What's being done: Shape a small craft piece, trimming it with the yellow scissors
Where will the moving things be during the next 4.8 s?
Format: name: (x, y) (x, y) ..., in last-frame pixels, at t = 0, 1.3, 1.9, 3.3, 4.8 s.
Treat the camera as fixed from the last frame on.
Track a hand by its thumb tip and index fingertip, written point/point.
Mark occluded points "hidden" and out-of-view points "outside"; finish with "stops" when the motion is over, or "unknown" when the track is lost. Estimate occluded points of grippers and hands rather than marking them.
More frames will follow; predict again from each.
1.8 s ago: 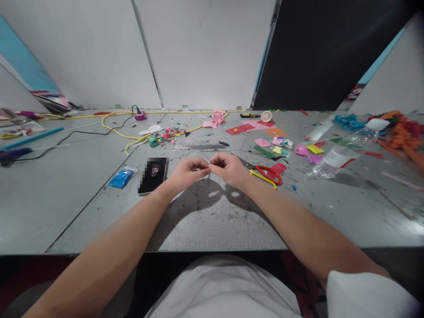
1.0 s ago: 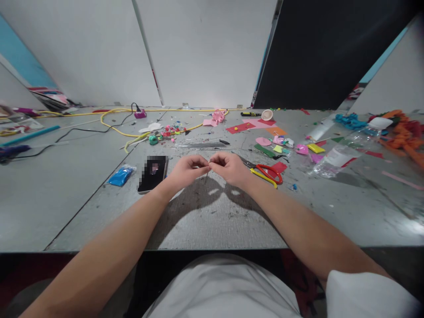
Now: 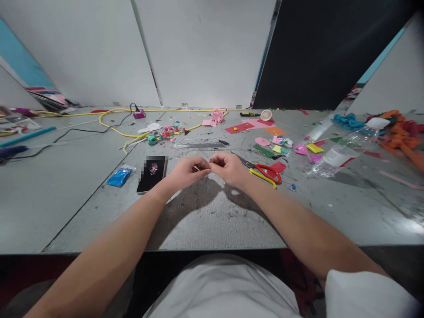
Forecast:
left hand: (212, 171)/(207, 174) (211, 182)/(207, 182) (210, 182)/(206, 183) (211, 176)/(208, 179) (211, 175)/(206, 177)
right hand: (210, 167)/(211, 169) (212, 163)/(213, 166) (210, 165)/(213, 168) (214, 142)/(212, 144) (218, 146)/(217, 145)

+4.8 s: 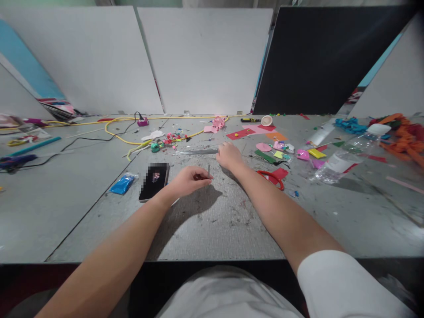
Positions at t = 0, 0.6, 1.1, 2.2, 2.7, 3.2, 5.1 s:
thin white stick: hidden (222, 147) (213, 171) (215, 169) (220, 167) hidden hidden
left hand: (212, 182)/(208, 184) (212, 182)/(208, 184) (212, 181)/(210, 182) (212, 182)/(209, 184) (212, 182)/(210, 183) (212, 182)/(209, 183) (207, 174)/(203, 176)
right hand: (219, 152)/(219, 152) (224, 142)/(222, 143) (215, 172)/(213, 168) (218, 170)/(214, 167) (218, 165)/(218, 165) unknown

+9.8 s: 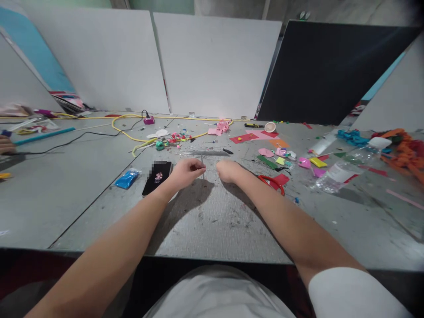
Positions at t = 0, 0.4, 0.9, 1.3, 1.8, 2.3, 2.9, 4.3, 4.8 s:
right hand: (220, 174)/(219, 174) (220, 179)/(222, 181) (247, 159)/(248, 160) (229, 161)/(227, 160) (229, 166)/(228, 168) (227, 168)/(228, 169) (231, 159)/(233, 160) (219, 135)/(221, 128) (210, 149)/(211, 148)

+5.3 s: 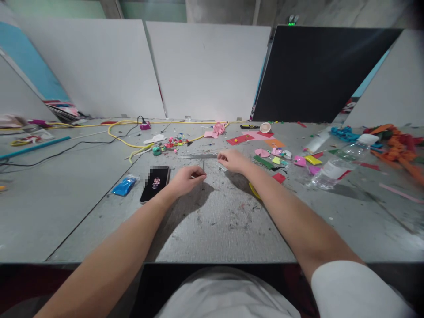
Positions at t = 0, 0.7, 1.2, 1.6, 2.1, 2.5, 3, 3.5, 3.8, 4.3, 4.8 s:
right hand: (219, 161)/(216, 162) (224, 171)/(221, 173) (217, 178)/(218, 173) (215, 179)/(218, 171) (216, 180)/(218, 171) (216, 182)/(220, 171) (217, 182)/(220, 171) (217, 182)/(217, 167) stops

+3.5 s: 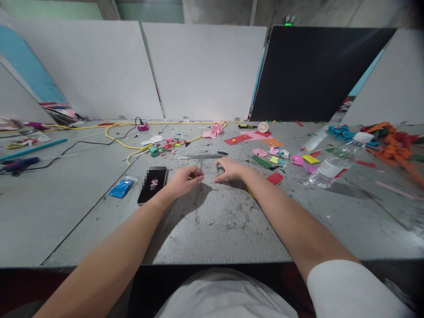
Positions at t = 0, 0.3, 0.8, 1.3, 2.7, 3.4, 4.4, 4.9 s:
right hand: (215, 183)/(216, 168) (215, 183)/(215, 168) (216, 184)/(217, 166) (216, 183)/(216, 166) (216, 185)/(218, 169) (218, 183)/(221, 171) (220, 178)/(220, 181) (222, 182)/(223, 183)

